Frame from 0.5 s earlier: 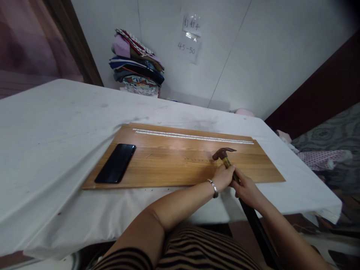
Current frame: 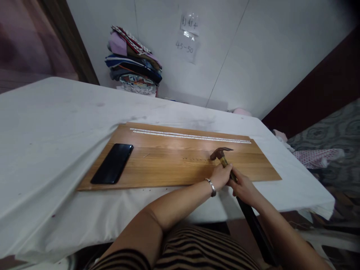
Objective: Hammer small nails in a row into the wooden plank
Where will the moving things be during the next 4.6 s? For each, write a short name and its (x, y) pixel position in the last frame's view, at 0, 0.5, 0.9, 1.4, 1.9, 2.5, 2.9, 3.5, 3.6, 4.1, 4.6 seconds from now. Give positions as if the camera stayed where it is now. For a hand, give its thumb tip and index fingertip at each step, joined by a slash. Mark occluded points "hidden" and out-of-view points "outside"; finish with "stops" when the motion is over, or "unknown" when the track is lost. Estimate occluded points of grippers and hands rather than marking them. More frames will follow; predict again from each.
claw hammer with yellow and black handle: (236, 187) (236, 188) (237, 188) (235, 187) (235, 188) (233, 179) (231, 173) (232, 170) stops
small metal nail: hidden hidden hidden hidden hidden hidden hidden (148, 157) (149, 157) (160, 157) (207, 156)

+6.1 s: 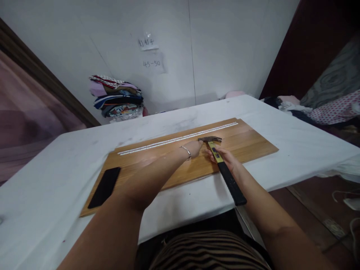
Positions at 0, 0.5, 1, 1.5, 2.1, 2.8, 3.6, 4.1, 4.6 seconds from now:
claw hammer with yellow and black handle: (219, 160) (219, 160) (220, 160) (221, 160) (226, 174) (216, 180) stops
right hand: (213, 150)/(211, 146) (213, 150)/(211, 146) (213, 151)/(211, 147) (213, 151)/(212, 149) (211, 162)/(211, 157) (202, 168)/(204, 163) stops

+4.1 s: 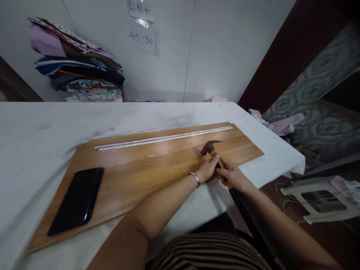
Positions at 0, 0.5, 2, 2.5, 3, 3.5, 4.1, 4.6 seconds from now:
left hand: (220, 154)/(222, 167) (220, 155)/(222, 166) (225, 158)/(224, 166) stops

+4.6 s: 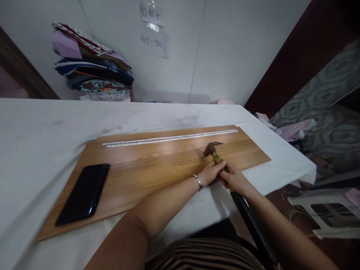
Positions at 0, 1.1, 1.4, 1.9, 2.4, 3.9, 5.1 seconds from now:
left hand: (228, 162)/(227, 170) (224, 155)/(223, 161) (219, 151)/(222, 159) (222, 157)/(223, 164) stops
right hand: (218, 171)/(219, 170) (219, 170)/(214, 164) (219, 167)/(212, 157) (218, 168)/(212, 165) stops

